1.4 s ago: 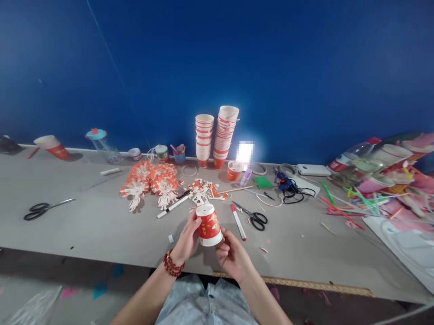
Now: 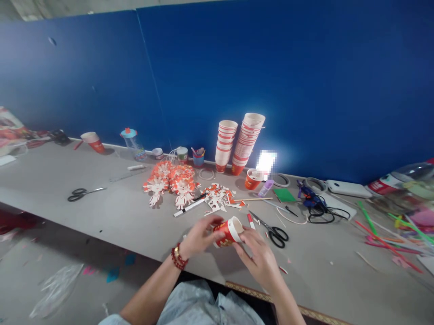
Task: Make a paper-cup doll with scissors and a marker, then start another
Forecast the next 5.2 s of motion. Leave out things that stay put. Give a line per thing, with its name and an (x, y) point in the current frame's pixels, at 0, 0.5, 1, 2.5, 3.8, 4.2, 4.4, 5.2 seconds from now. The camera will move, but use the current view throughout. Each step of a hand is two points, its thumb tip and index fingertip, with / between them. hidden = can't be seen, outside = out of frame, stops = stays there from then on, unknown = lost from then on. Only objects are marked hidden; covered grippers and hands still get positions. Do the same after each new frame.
black-handled scissors: (269, 230) (269, 230) (269, 230) (269, 230) (271, 229) (273, 231) (274, 232) (257, 239)
red and white paper-cup cutout doll: (157, 184) (156, 181) (139, 187) (155, 174) (161, 182) stops
left hand: (220, 228)/(221, 219) (160, 196)/(157, 192) (140, 185)/(139, 186) (160, 186)/(159, 184) (223, 230)/(226, 214) (225, 231)/(224, 216) (221, 231)/(220, 216) (221, 230)/(219, 204)
right hand: (238, 243)/(236, 242) (236, 243)/(235, 244) (239, 242)/(239, 244) (240, 244)/(240, 245) (275, 235)/(273, 230) (281, 240)/(278, 234) (284, 242)/(283, 242) (246, 246)/(248, 240)

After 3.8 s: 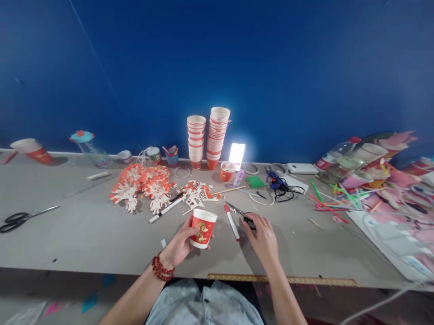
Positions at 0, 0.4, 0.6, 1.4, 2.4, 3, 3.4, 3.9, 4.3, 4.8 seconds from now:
red paper cup with gold print: (202, 228) (202, 224) (198, 224) (201, 223) (187, 221) (188, 224) (187, 225) (186, 226) (186, 228) (188, 230)
black-handled scissors: (243, 216) (246, 217) (247, 217) (228, 230) (208, 263) (206, 260) (205, 260) stops
left hand: (198, 228)/(201, 211) (200, 228)/(199, 213) (197, 229)/(195, 214) (196, 228)/(192, 202) (176, 212)/(184, 199) (179, 216)/(184, 202) (180, 217)/(179, 201) (180, 217)/(178, 201) (181, 219)/(179, 203) (182, 222)/(184, 208)
right hand: (247, 221)/(245, 216) (253, 223)/(250, 219) (255, 225)/(254, 225) (219, 238)/(223, 232) (213, 279)/(213, 276) (208, 271)/(204, 273) (208, 271)/(208, 276) (203, 272)/(210, 279) (201, 272)/(208, 279) (200, 270)/(209, 276)

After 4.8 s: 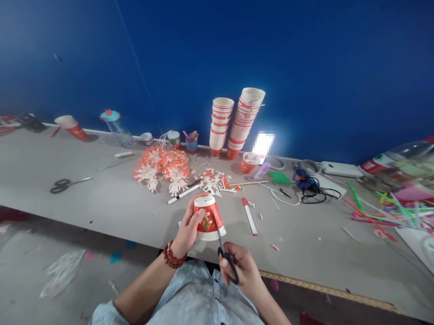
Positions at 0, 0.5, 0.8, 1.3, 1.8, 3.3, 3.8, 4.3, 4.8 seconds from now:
red paper cup with gold print: (207, 218) (208, 219) (209, 220) (207, 220) (206, 221) (208, 215) (204, 205) (209, 210) (210, 211)
black-handled scissors: (222, 249) (222, 247) (222, 244) (224, 247) (226, 249) (253, 254) (222, 261) (221, 256) (221, 256)
left hand: (203, 208)/(204, 195) (203, 211)/(205, 196) (205, 212)/(206, 199) (205, 214)/(205, 198) (205, 215)/(206, 199) (199, 203)/(209, 201) (189, 197)/(199, 189) (195, 203)/(199, 192) (196, 202)/(201, 193)
right hand: (219, 259)/(227, 265) (219, 259)/(226, 264) (220, 257)/(226, 265) (222, 257)/(227, 267) (224, 259)/(229, 268) (258, 267)/(250, 273) (219, 280)/(227, 278) (216, 267)/(222, 268) (217, 270)/(224, 270)

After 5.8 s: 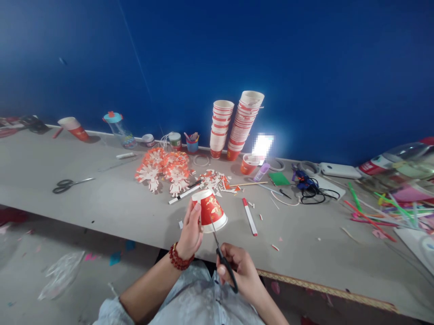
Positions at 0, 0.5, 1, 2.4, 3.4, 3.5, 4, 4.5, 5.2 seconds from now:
red paper cup with gold print: (210, 210) (210, 210) (212, 212) (207, 213) (193, 214) (194, 217) (199, 217) (214, 223) (220, 225)
black-handled scissors: (220, 254) (219, 250) (219, 247) (221, 246) (227, 229) (228, 229) (228, 227) (230, 232) (234, 241)
left hand: (197, 202)/(201, 193) (196, 201)/(200, 192) (200, 207)/(202, 195) (202, 213)/(200, 196) (185, 201)/(200, 195) (186, 203)/(202, 196) (186, 205)/(200, 193) (190, 224)/(204, 210) (211, 236)/(217, 219)
right hand: (217, 267)/(221, 268) (215, 261)/(225, 267) (211, 259)/(226, 265) (213, 258)/(231, 265) (235, 239)/(236, 233) (236, 238)/(236, 232) (231, 236)/(229, 234) (227, 229)/(224, 236) (231, 219)/(227, 221)

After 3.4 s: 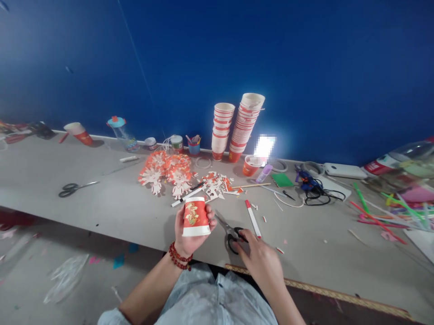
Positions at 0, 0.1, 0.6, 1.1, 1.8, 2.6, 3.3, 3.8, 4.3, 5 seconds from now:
red paper cup with gold print: (196, 217) (197, 220) (202, 220) (217, 226) (223, 228) (224, 230) (225, 227) (227, 232) (214, 226) (212, 223)
black-handled scissors: (231, 232) (231, 232) (232, 229) (234, 235) (237, 244) (237, 244) hidden hidden (236, 230) (236, 231)
left hand: (188, 204)/(203, 198) (188, 205)/(204, 198) (189, 208)/(203, 196) (193, 227)/(207, 213) (215, 239)/(220, 222) (220, 242)/(222, 222) (214, 241)/(211, 219) (214, 234)/(210, 209) (200, 211)/(209, 201) (208, 211)/(209, 195)
right hand: (238, 241)/(240, 236) (239, 241)/(240, 234) (234, 239)/(232, 236) (230, 232)/(228, 239) (234, 221)/(230, 224) (231, 220)/(226, 219) (240, 239)/(239, 212) (240, 228)/(238, 229) (236, 233)/(238, 223) (246, 238)/(244, 236)

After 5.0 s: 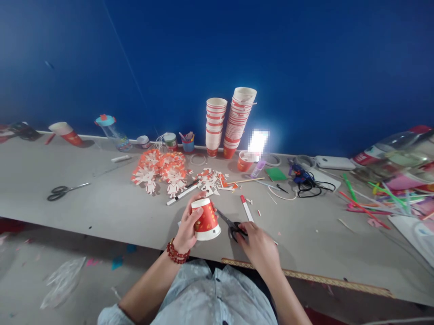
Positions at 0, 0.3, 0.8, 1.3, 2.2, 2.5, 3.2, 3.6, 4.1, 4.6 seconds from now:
red paper cup with gold print: (206, 219) (202, 215) (198, 206) (205, 213) (206, 214) (206, 216) (207, 219) (208, 222) (206, 220) (200, 212)
black-handled scissors: (231, 226) (231, 227) (229, 256) (224, 255) (223, 256) (222, 257) (221, 252) (220, 248) (223, 250) (230, 265)
left hand: (202, 208)/(203, 192) (197, 204)/(198, 189) (189, 195)/(192, 182) (199, 202)/(201, 188) (199, 204)/(204, 195) (200, 206)/(204, 198) (202, 207)/(206, 199) (205, 211)/(208, 201) (207, 213)/(208, 201) (189, 200)/(197, 192)
right hand: (241, 232)/(239, 230) (238, 235)/(237, 232) (237, 278)/(227, 273) (229, 271)/(221, 270) (222, 269)/(223, 275) (220, 270)/(223, 277) (218, 265)/(223, 274) (216, 261)/(225, 272) (216, 259)/(230, 271) (234, 285)/(236, 291)

